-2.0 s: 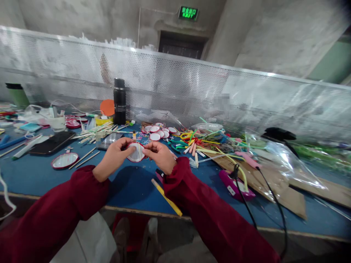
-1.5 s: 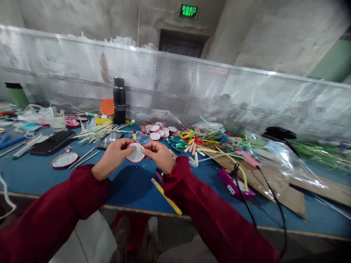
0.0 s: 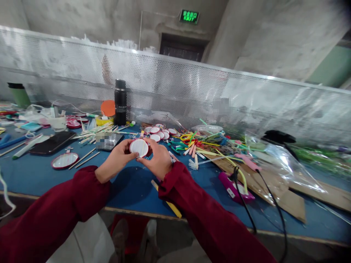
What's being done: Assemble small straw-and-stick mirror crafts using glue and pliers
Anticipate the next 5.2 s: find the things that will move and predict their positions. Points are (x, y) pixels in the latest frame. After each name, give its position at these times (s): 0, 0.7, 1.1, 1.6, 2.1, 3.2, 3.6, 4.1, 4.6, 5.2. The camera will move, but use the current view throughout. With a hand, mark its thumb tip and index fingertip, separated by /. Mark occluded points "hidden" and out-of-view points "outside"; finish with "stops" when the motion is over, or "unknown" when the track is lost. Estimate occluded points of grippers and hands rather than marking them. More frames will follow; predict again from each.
left hand: (141, 154)/(138, 144) (141, 152)/(138, 146) (141, 149)/(138, 147) (141, 150)/(138, 147) (140, 150)/(138, 147) (136, 142)/(135, 143) (136, 143)/(133, 145) (134, 144)/(132, 147) (136, 143)/(136, 142) (139, 153)/(137, 145)
right hand: (136, 160)/(142, 139) (136, 159)/(142, 140) (134, 162)/(139, 142) (133, 162)/(138, 143) (133, 163)/(138, 144) (135, 161)/(139, 142) (134, 162)/(137, 144) (134, 162)/(137, 145) (135, 161)/(138, 143) (136, 160)/(139, 143)

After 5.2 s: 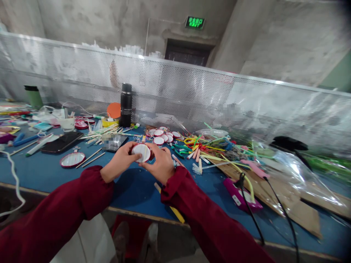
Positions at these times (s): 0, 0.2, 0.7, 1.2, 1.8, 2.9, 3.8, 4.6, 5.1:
left hand: (143, 155)/(141, 147) (143, 151)/(141, 147) (143, 151)/(141, 148) (142, 147)/(140, 149) (136, 147)/(139, 145) (143, 148)/(142, 149) (145, 155)/(143, 150) (146, 153)/(143, 152) (146, 154)/(142, 155)
right hand: (139, 162)/(143, 145) (137, 163)/(141, 146) (136, 165)/(140, 147) (142, 159)/(148, 141) (151, 151)/(147, 146) (151, 147)/(152, 154) (148, 151)/(149, 157) (146, 155)/(149, 160) (147, 157)/(149, 161)

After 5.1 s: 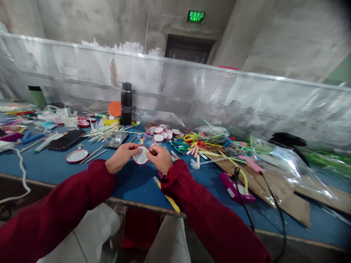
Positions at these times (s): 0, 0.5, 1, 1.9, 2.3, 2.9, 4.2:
small round mirror with red rim: (141, 156) (142, 154) (142, 151) (144, 148) (143, 149) (143, 150) (141, 152)
left hand: (145, 150)/(142, 151) (146, 154)/(142, 149) (144, 155)/(142, 148) (143, 146)/(141, 146) (141, 143)/(140, 143) (141, 144)/(139, 145) (145, 149)/(143, 148)
right hand: (147, 153)/(149, 157) (147, 151)/(148, 154) (148, 150)/(150, 153) (150, 145)/(151, 148) (149, 148)/(150, 150) stops

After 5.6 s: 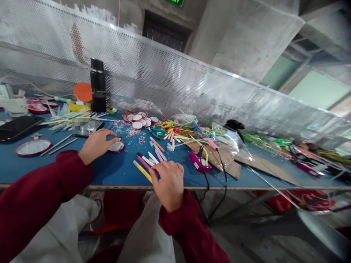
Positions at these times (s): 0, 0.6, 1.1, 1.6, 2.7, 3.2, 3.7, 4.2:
purple stick: (144, 164) (144, 164) (144, 164) (144, 164) (141, 153) (141, 157) (147, 162) (148, 165)
left hand: (119, 138)/(117, 137) (134, 148)/(132, 150) (143, 147)/(142, 148) (133, 141)/(131, 139) (134, 146)/(132, 146) (137, 150)/(135, 149) (145, 138)/(147, 137) (151, 143)/(153, 145)
right hand: (151, 168)/(153, 170) (152, 159)/(155, 162) (140, 148)/(142, 149) (144, 163)/(148, 165) (145, 156)/(145, 157) (147, 161)/(146, 163) (153, 158)/(154, 161) (158, 159)/(160, 161)

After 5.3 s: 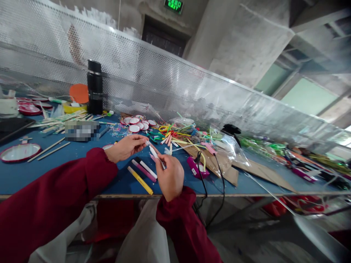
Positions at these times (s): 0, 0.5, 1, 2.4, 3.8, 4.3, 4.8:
white stick: (155, 155) (155, 155) (157, 153) (150, 164) stops
bright pink stick: hidden hidden hidden (174, 156) (168, 144) (159, 140) (155, 148)
left hand: (148, 141)/(147, 140) (149, 145)/(151, 142) (151, 147)/(152, 145) (131, 135)/(133, 136) (151, 146)/(151, 145) unknown
right hand: (158, 158)/(157, 158) (158, 157)/(156, 157) (162, 154)/(161, 155) (178, 159)/(178, 157) (165, 149)/(165, 149) (159, 146)/(156, 146) (160, 153)/(157, 148)

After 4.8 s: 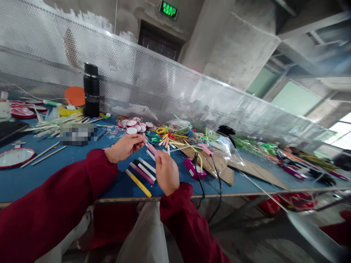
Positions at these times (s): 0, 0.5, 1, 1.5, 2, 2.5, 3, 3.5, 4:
yellow stick: (139, 183) (139, 183) (139, 183) (139, 183) (139, 183) (149, 188) hidden hidden hidden
purple stick: (142, 174) (142, 174) (142, 174) (142, 174) (142, 174) (140, 164) hidden hidden hidden
dusty pink stick: (151, 151) (151, 151) (151, 151) (151, 151) (151, 151) (151, 151) (148, 148) (145, 146) (143, 144)
bright pink stick: (152, 150) (153, 150) (153, 150) (152, 150) (148, 157) (150, 155) hidden hidden hidden
right hand: (158, 155)/(155, 150) (159, 155)/(157, 147) (158, 153)/(154, 148) (157, 153)/(151, 152) (155, 158)/(152, 157) (139, 169)/(144, 156) unknown

